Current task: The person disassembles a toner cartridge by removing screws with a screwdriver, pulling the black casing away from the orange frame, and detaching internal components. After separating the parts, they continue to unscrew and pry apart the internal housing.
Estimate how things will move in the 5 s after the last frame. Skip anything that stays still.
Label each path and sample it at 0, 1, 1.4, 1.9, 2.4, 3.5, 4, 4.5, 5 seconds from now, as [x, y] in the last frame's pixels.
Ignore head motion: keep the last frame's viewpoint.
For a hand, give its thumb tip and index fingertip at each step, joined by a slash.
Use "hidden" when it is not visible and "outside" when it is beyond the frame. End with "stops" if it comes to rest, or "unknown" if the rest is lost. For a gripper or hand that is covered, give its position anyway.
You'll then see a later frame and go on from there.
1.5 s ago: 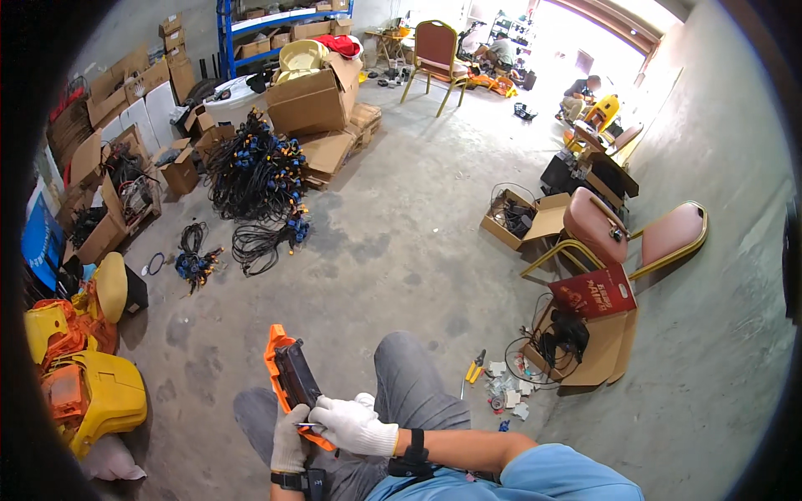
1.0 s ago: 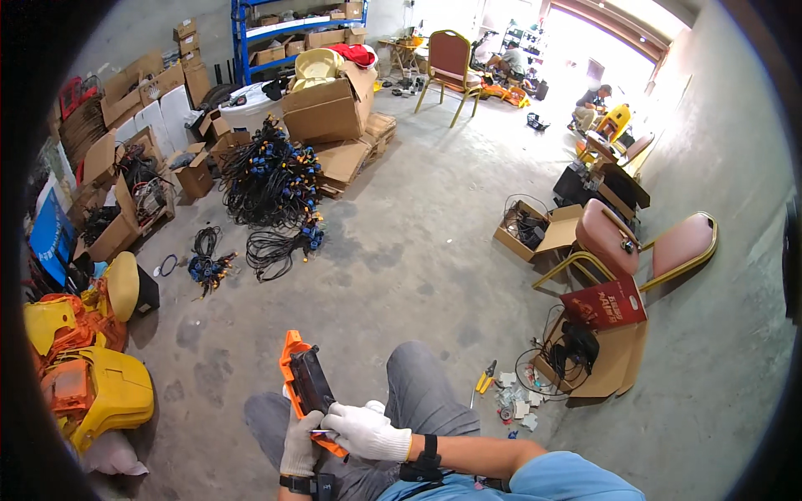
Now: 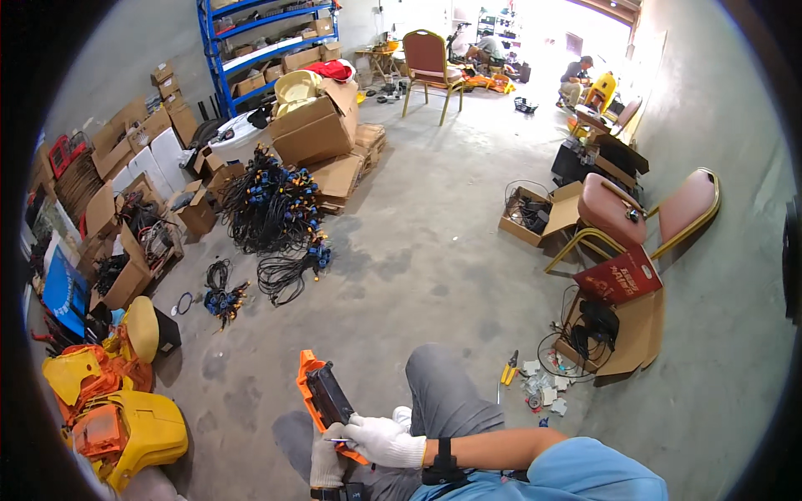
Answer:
green-handled screwdriver: [347, 442] [362, 441] [361, 445] [407, 411] [431, 392] [397, 424] stops
left hand: [340, 426]/[343, 418] [339, 424]/[331, 407] [339, 420]/[334, 405] [339, 420]/[334, 405] [340, 421]/[337, 406] [346, 418]/[344, 398] stops
right hand: [353, 444]/[342, 434] [362, 457]/[342, 432] [369, 460]/[347, 433] [408, 421]/[400, 404] [431, 402]/[424, 381] [414, 428]/[394, 416] [412, 426]/[394, 415] [411, 426]/[399, 414] [415, 416]/[402, 395]

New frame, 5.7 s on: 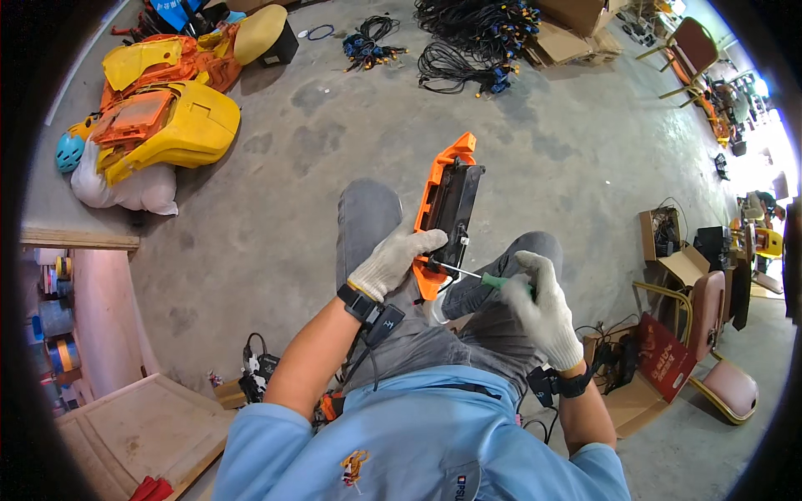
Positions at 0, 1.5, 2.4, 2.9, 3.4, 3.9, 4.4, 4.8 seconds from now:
orange and black toner cartridge: [449, 213] [441, 212] [438, 212] [439, 211] [437, 213] [435, 210] stops
left hand: [443, 237]/[451, 218] [431, 238]/[438, 221] [426, 240]/[434, 220] [428, 238]/[436, 221] [425, 237]/[434, 228] [422, 232]/[431, 226] stops
right hand: [508, 293]/[521, 261] [487, 284]/[500, 261] [491, 287]/[506, 259] [492, 285]/[508, 259] [494, 287]/[504, 255] [494, 289]/[502, 255] [490, 287]/[498, 256] [490, 283]/[495, 261]

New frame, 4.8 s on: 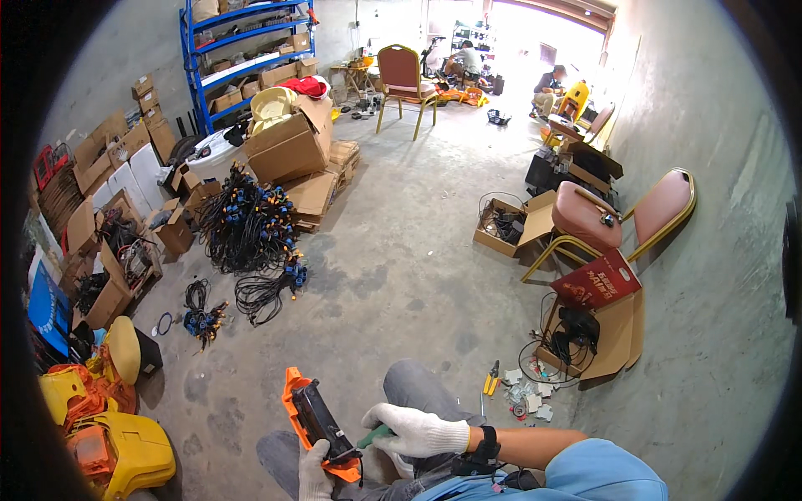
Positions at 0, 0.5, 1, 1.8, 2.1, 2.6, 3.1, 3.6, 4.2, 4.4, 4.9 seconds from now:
green-handled screwdriver: [367, 440] [366, 444] [369, 447] [373, 447] [383, 446] [430, 378] [499, 377] hidden hidden hidden hidden
left hand: [320, 442]/[326, 433] [322, 442]/[325, 431] [323, 442]/[326, 431] [325, 445]/[325, 431] [328, 433]/[325, 415] [327, 438]/[329, 422] [324, 432]/[335, 421] [329, 438]/[329, 419] [331, 437]/[330, 416] [330, 447]/[326, 426] [327, 441]/[327, 425]
right hand: [378, 440]/[370, 423] [376, 438]/[375, 428] [376, 438]/[378, 431] [379, 453]/[376, 440] [390, 447]/[386, 439] [437, 382]/[434, 380] [494, 377]/[500, 382] [512, 412]/[517, 414] [512, 409]/[513, 409] [501, 416]/[504, 415] [498, 416]/[503, 417]

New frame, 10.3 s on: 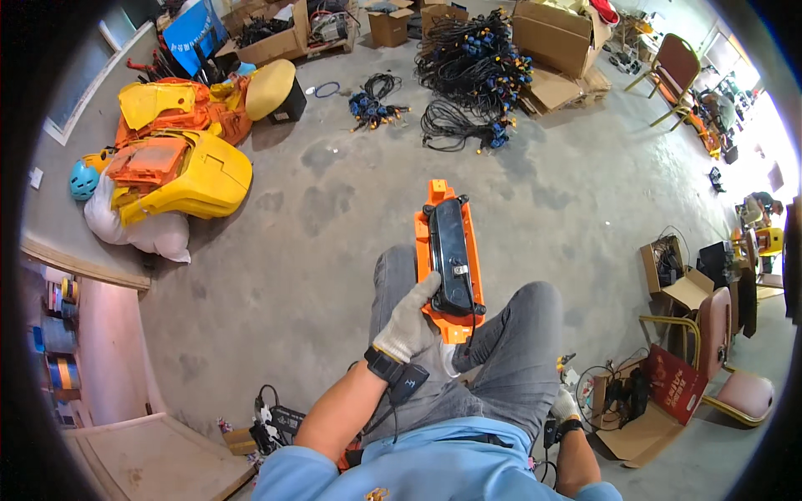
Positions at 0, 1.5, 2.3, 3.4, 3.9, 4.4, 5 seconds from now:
left hand: [431, 273]/[461, 271] [415, 280]/[436, 278] stops
right hand: [538, 397]/[544, 390] [526, 394]/[525, 394] [522, 391]/[523, 394] [512, 393]/[514, 392] [508, 391]/[511, 392] [505, 392]/[507, 389] [503, 393]/[504, 388]

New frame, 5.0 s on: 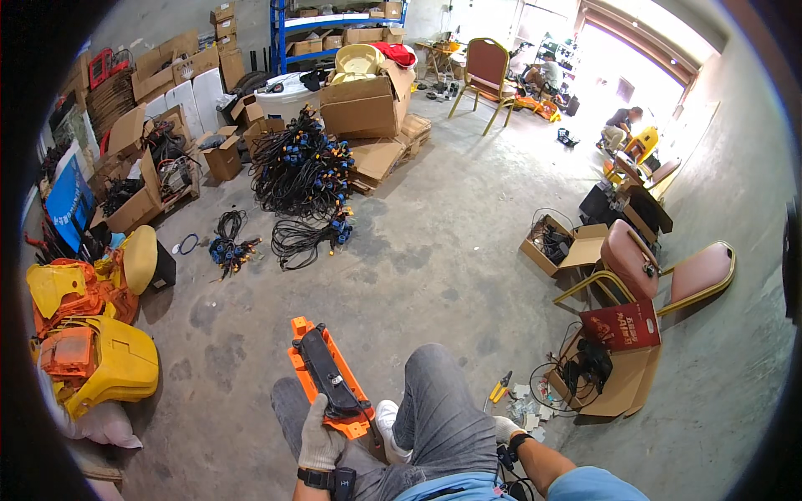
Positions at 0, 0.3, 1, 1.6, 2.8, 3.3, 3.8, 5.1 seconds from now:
orange and black toner cartridge: [330, 376] [328, 375] [335, 371] [333, 377] [348, 365] [338, 372] [337, 373] [331, 380]
left hand: [317, 395]/[334, 383] [317, 394]/[334, 383] [332, 392]/[346, 381] [347, 401]/[351, 380] [363, 390]/[366, 370] [344, 398]/[343, 378] [342, 400]/[342, 381] [339, 404]/[339, 385]
right hand: [476, 437]/[475, 432] [475, 436]/[474, 430] [489, 435]/[489, 428] [490, 435]/[486, 429] [512, 437]/[509, 427] [490, 438]/[488, 431] [487, 436]/[484, 430] [482, 439]/[479, 434]

